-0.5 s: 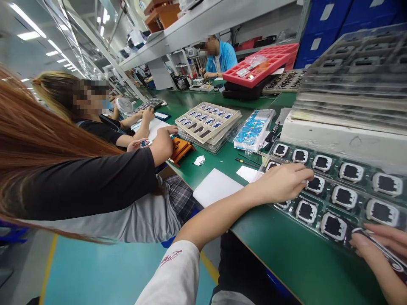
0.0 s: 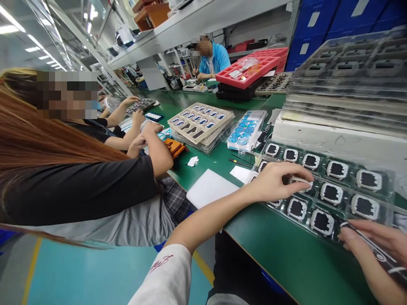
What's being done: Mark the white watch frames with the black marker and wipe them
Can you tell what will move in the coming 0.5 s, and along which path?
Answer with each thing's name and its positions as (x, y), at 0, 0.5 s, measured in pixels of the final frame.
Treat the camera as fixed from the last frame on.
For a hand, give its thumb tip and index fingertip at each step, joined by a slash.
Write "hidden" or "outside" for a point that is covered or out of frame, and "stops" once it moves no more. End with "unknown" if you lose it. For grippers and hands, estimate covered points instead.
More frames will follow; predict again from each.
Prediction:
white watch frame: (304, 184) (301, 176)
left hand: (314, 185)/(311, 183) (320, 195)/(313, 169)

